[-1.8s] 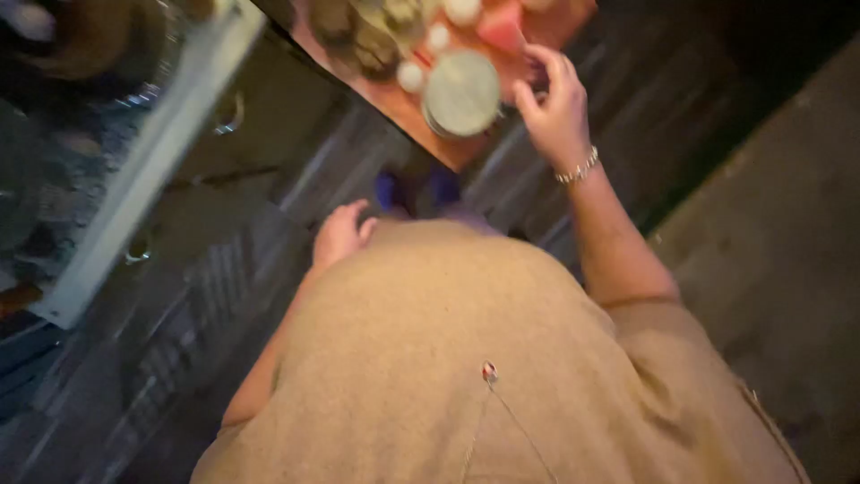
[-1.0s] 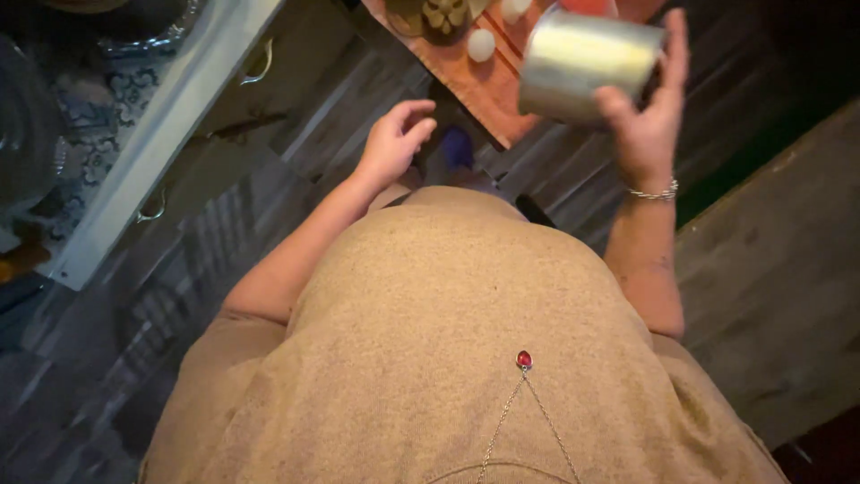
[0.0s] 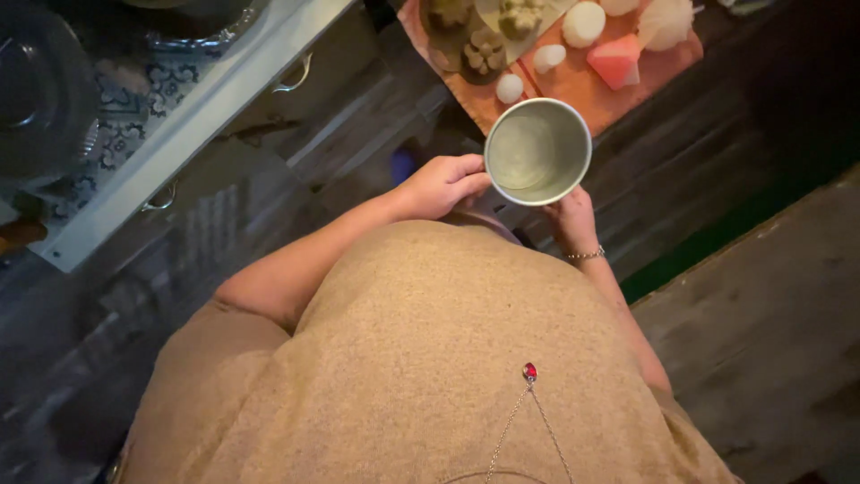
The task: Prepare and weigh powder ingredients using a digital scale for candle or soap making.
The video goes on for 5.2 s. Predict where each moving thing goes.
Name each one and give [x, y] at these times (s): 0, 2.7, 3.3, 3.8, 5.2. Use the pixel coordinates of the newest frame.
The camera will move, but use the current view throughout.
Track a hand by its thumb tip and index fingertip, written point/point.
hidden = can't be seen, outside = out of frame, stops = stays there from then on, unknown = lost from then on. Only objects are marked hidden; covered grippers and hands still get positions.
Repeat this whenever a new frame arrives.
metal mug with handle: [537, 152] [445, 51] [733, 324] [772, 394] [768, 376]
knotted plastic bag of white powder: hidden outside [718, 411] [749, 431] [740, 382]
left hand: [490, 181]/[492, 186] [395, 120]/[388, 140] [638, 288]/[611, 283] [693, 347]/[671, 334] [669, 350]/[664, 338]
right hand: [565, 180]/[548, 173] outside/[784, 6] [726, 416]/[726, 426] [754, 430]/[748, 437] [726, 365]/[748, 378]

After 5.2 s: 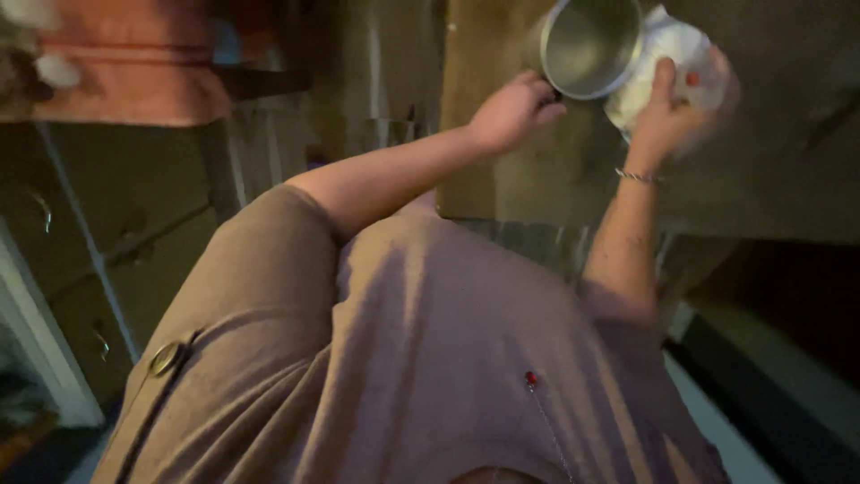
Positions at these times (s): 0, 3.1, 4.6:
metal mug with handle: [589, 47] outside outside
knotted plastic bag of white powder: [665, 74] [623, 80] [623, 80]
orange cardboard scale box: hidden outside [571, 60]
left hand: [562, 111]/[555, 99] outside [452, 86]/[459, 72]
right hand: [669, 61]/[716, 49] outside [643, 204]/[689, 149]

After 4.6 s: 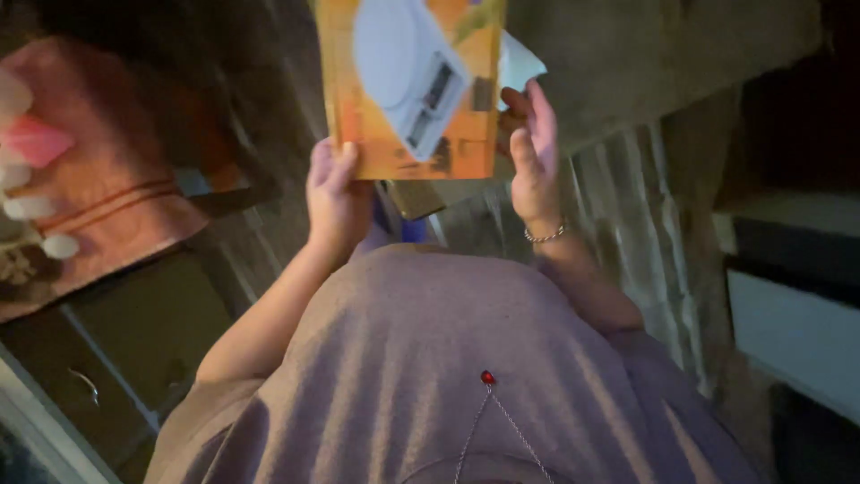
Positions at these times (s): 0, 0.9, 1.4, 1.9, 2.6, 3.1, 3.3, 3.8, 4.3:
orange cardboard scale box: [410, 83] [601, 86] [591, 84] [581, 87] [587, 93] [591, 107] [587, 108] [593, 97] [596, 104]
left hand: [343, 147]/[345, 138] [554, 107]/[533, 98] [582, 113]/[531, 109] [569, 116]/[575, 124] [554, 115]/[533, 114] [572, 148]/[575, 88] [575, 137]/[585, 87] [586, 141]/[584, 88] [583, 144]/[588, 91]
right hand: [521, 135]/[527, 82] [640, 110]/[646, 91] [621, 119]/[630, 104] [615, 48]/[627, 42] [622, 73]/[659, 30] [648, 106]/[654, 89] [648, 113]/[649, 105] [643, 107]/[640, 102] [644, 117]/[636, 111]

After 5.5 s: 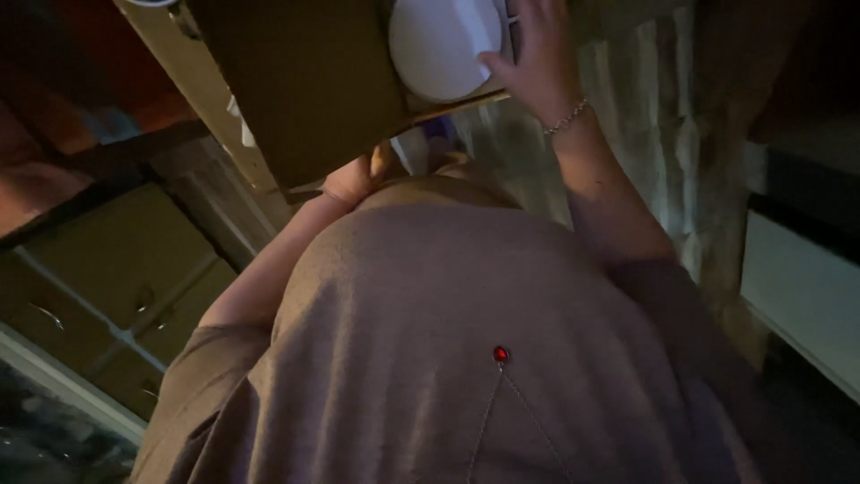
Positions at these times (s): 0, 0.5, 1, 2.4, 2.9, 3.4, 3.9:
orange cardboard scale box: [403, 70] [366, 59] [360, 57] [368, 104] [340, 128] [325, 142] [333, 173]
white digital kitchen scale: [450, 46] [471, 21] [438, 26] hidden outside outside outside
left hand: [385, 149]/[385, 141] [380, 130]/[309, 69] [379, 143]/[357, 95] [382, 216]/[372, 207] [360, 223]/[353, 216] [340, 223]/[327, 211] [308, 285]/[283, 267]
right hand: [485, 47]/outside [421, 77]/outside [439, 86]/outside unknown

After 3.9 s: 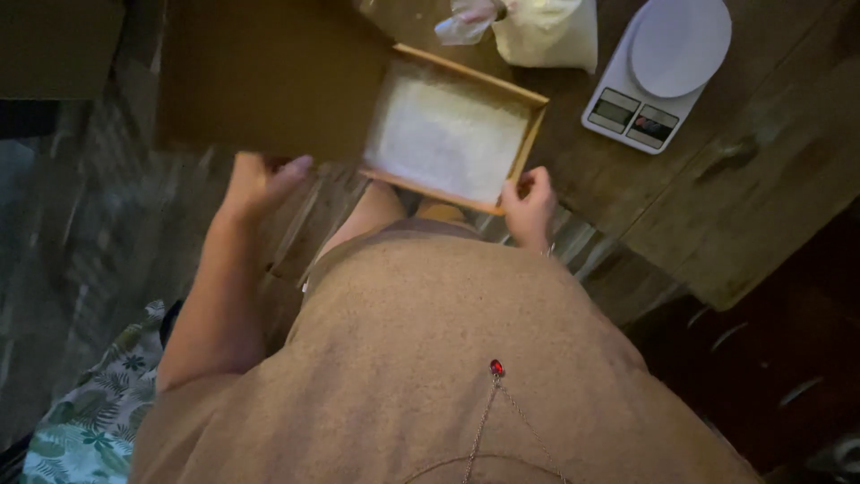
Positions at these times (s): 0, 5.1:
right hand: [506, 181]/[518, 178] [703, 244]/[712, 238]

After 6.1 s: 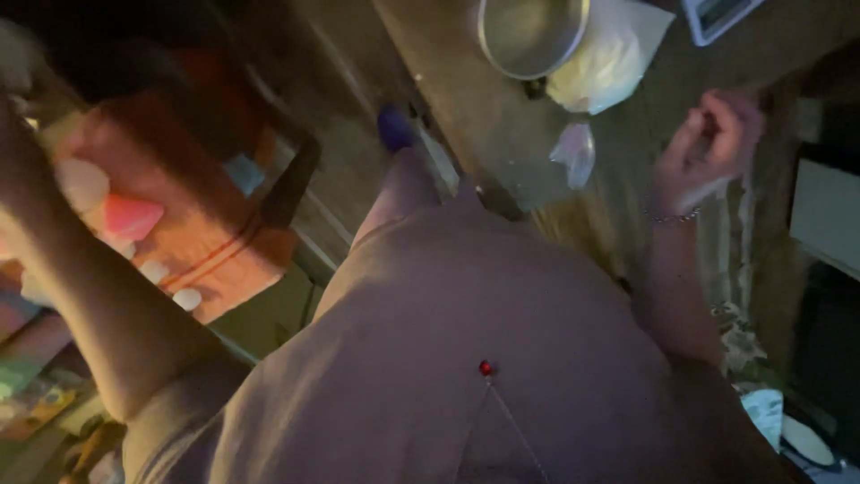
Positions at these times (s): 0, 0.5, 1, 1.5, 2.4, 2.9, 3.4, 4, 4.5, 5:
knotted plastic bag of white powder: [605, 59] [605, 59] [601, 75] [611, 63] [635, 92] [626, 86] [628, 72] [651, 88] [661, 88] [671, 84]
white plastic cup: hidden [554, 180] [567, 165] [600, 170] stops
right hand: [699, 112]/[704, 99] [691, 129]/[691, 121] [614, 131]/[617, 121] [639, 115]/[644, 115] [655, 160]/[696, 145] [646, 158]/[686, 132] [653, 142]/[695, 103] [685, 143]/[706, 130] [685, 139]/[701, 128] [701, 122]/[724, 111]

